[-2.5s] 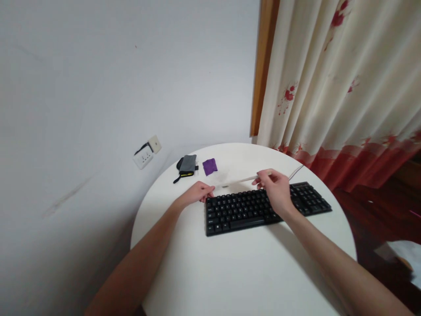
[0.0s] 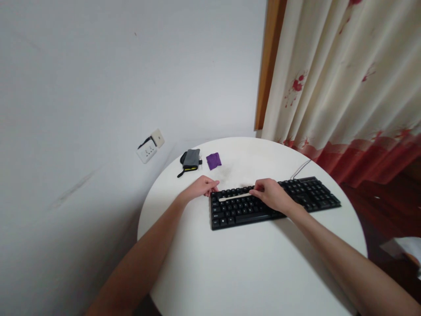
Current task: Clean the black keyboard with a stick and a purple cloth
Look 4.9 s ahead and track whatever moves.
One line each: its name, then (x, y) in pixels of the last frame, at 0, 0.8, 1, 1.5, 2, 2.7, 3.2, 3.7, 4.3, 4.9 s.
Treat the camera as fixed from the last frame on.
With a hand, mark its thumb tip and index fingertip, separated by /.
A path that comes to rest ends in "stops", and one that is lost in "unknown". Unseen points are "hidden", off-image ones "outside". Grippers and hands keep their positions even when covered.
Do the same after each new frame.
beige toothbrush-like cleaning stick: (240, 196) (235, 198) (243, 194) (244, 194) (246, 194) (246, 194) (254, 193) (245, 195) (258, 192) (245, 195)
right hand: (251, 191)/(256, 195) (245, 193)/(249, 197) (253, 190)/(260, 194) (252, 190)/(261, 193) (254, 191)/(262, 194) (254, 190)/(263, 193) (263, 188)/(272, 191) (253, 191)/(262, 194) (267, 187)/(276, 190) (253, 191)/(262, 193)

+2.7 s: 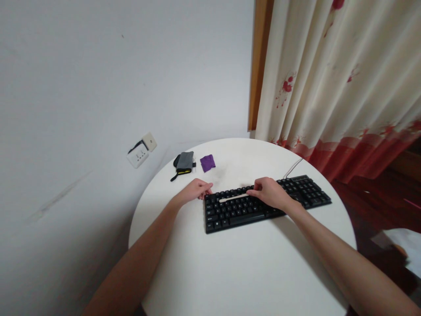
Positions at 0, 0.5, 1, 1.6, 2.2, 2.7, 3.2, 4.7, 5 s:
beige toothbrush-like cleaning stick: (240, 196) (248, 195) (239, 197) (252, 193) (239, 196) (250, 193) (239, 197) (248, 194) (260, 191)
right hand: (248, 191)/(257, 194) (256, 189)/(265, 191) (246, 192)/(255, 194) (260, 188)/(269, 190) (247, 192)/(256, 194) (258, 188)/(268, 191) (247, 192)/(255, 195) (257, 190)/(266, 192) (268, 186)/(277, 188)

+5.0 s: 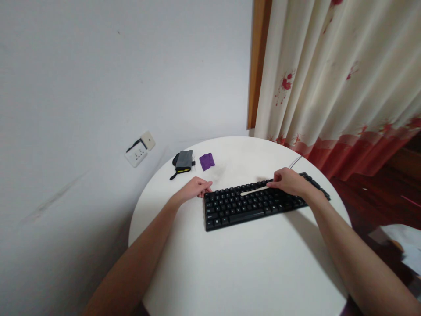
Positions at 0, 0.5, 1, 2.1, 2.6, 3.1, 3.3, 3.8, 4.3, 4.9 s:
beige toothbrush-like cleaning stick: (259, 189) (248, 192) (248, 190) (259, 188) (262, 188) (259, 183) (259, 181) (256, 180) (256, 180) (260, 180)
right hand: (268, 184)/(276, 186) (258, 186)/(266, 188) (255, 185)/(263, 188) (268, 183)/(276, 185) (270, 182)/(278, 184) (262, 176)/(267, 176) (260, 173)/(261, 171) (259, 168)/(258, 176) (259, 168)/(258, 175) (264, 167)/(263, 175)

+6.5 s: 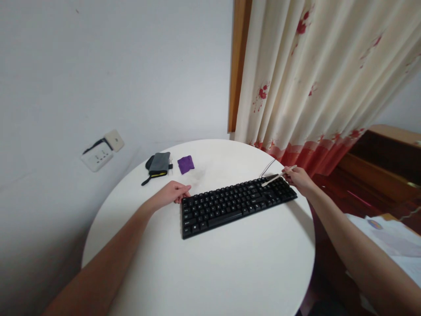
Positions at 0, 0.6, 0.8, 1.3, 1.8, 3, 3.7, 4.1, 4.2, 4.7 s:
beige toothbrush-like cleaning stick: (278, 176) (291, 174) (296, 173) (284, 176) (290, 174) (280, 177) (286, 176) (295, 172) (293, 174) (273, 179)
right hand: (281, 166)/(283, 172) (295, 164)/(297, 171) (299, 164)/(302, 171) (289, 167)/(291, 174) (293, 166)/(296, 174) (285, 168)/(287, 176) (289, 167)/(293, 172) (297, 164)/(302, 170) (295, 166)/(299, 171) (278, 173)/(278, 177)

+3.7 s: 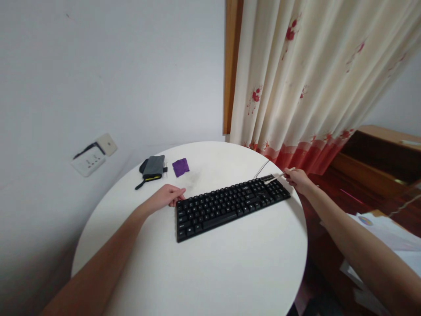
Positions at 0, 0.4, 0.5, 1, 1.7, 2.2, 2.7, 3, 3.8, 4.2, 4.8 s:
beige toothbrush-like cleaning stick: (280, 176) (288, 173) (285, 174) (267, 180) (244, 188) (220, 195) (186, 209) (185, 213) (192, 213) (192, 214) (198, 212)
left hand: (188, 190)/(184, 202) (187, 190)/(184, 202) (187, 190)/(184, 202) (188, 190)/(184, 202) (187, 191)/(184, 202) (186, 193)/(183, 204) (186, 194)/(183, 205) (186, 194)/(184, 205) (185, 206)/(188, 205) (183, 218)/(193, 202) (184, 217)/(194, 202)
right hand: (282, 168)/(285, 173) (290, 165)/(294, 170) (287, 167)/(291, 172) (271, 174)/(271, 178) (250, 182)/(249, 185) (225, 188)/(225, 190) (189, 199)/(194, 203) (188, 202)/(191, 206) (197, 204)/(198, 210) (197, 205)/(197, 210) (205, 204)/(206, 211)

